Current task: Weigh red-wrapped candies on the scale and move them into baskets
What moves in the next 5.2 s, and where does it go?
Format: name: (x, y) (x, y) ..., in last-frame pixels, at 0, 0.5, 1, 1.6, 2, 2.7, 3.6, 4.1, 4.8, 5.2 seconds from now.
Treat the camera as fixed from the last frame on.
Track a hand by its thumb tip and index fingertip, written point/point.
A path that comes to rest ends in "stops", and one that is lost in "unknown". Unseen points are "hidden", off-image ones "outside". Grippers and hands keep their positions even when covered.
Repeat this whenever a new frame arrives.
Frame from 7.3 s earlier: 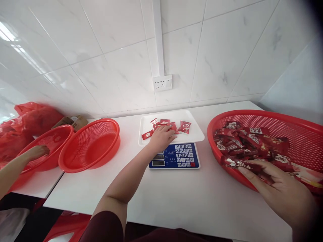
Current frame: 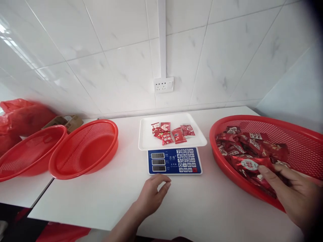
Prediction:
small red perforated basket: (85, 149) (87, 148) (101, 143) stops
red candy with white lettering: (187, 130) (187, 130) (187, 130) (179, 135) (161, 124) (89, 156) stops
bunch of red-wrapped candies: (172, 137) (172, 137) (172, 137) (172, 137) (172, 137) (163, 135) (99, 152) stops
red and white candy: (156, 127) (156, 127) (156, 127) (156, 127) (156, 127) (156, 127) (159, 127) (131, 122) (108, 146) (108, 146)
left hand: (168, 182)/(172, 183) (118, 149)/(112, 145) (142, 161)/(143, 154) (156, 178)/(159, 178) (155, 180)/(159, 178) (153, 177)/(159, 177) (155, 175)/(159, 176) (154, 173)/(158, 175) (174, 188)/(177, 183) (262, 213)/(271, 187)

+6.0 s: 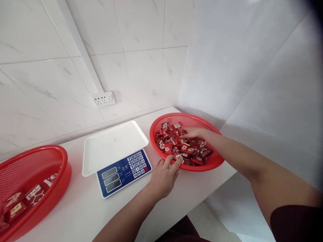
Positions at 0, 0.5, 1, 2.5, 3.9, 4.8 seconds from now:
red candy with round logo: hidden hidden hidden hidden (144, 137) (107, 152)
red candy with yellow label: hidden hidden hidden hidden (149, 136) (129, 144)
left hand: (178, 170)/(182, 159) (177, 168)/(182, 159) (173, 155)/(165, 140) (140, 212)/(139, 205) (141, 206)/(141, 202) (140, 210)/(142, 204)
right hand: (178, 138)/(177, 134) (185, 145)/(177, 143) (176, 144)/(173, 143) unknown

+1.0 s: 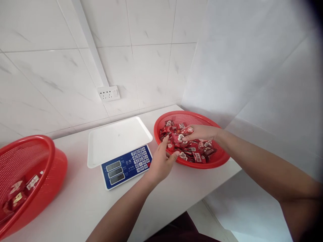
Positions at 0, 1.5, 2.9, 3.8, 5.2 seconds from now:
red candy with round logo: hidden hidden (149, 133) (112, 146) (112, 146)
red candy with yellow label: hidden hidden (157, 131) (137, 137) (133, 141)
left hand: (178, 152)/(170, 137) (145, 203)/(144, 197) (145, 198)/(145, 195) (144, 202)/(146, 197) (149, 195)/(149, 195)

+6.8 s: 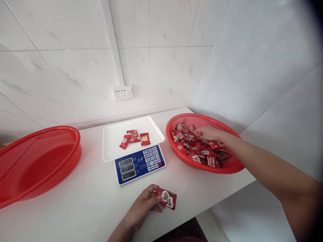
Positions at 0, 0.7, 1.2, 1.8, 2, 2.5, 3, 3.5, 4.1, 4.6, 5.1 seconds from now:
large red perforated basket: (204, 144) (204, 144) (204, 144) (216, 146) (212, 146) (213, 145) (210, 144) (204, 142) (204, 140) (203, 140) (205, 138)
red candy with black calligraphy: (167, 198) (166, 196) (167, 197) (169, 200) (168, 197) (168, 194) (172, 205) (149, 171) (135, 149) (133, 146) (133, 146)
left hand: (163, 195)/(163, 195) (162, 193)/(162, 193) (163, 194)/(162, 194) (168, 199)/(163, 197) (167, 196)/(161, 196) (168, 190)/(161, 191) (172, 204)/(165, 201) (145, 171)/(141, 161) (133, 150)/(133, 146) (131, 159)/(133, 160) (163, 196)/(163, 197)

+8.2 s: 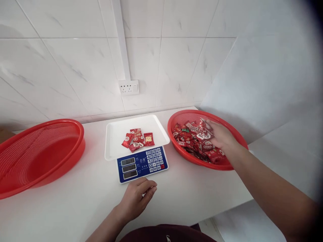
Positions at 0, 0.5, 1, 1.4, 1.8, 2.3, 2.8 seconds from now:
red and white floral candy: hidden (154, 189) (151, 187) (132, 143) (129, 143) stops
handful of dark red candy packets: (204, 130) (161, 195) (162, 196) (165, 193) (166, 191) (161, 192) (162, 186)
left hand: (154, 187)/(158, 187) (159, 195)/(157, 194) (153, 187)/(154, 187) (132, 148)/(129, 142) (158, 187)/(158, 172) (161, 197)/(163, 190) (164, 197)/(162, 182)
right hand: (205, 119)/(205, 122) (156, 180)/(151, 182) (154, 183)/(152, 175) (160, 176)/(156, 173) (163, 174)/(159, 171) (160, 176)/(155, 173) (163, 173)/(161, 169)

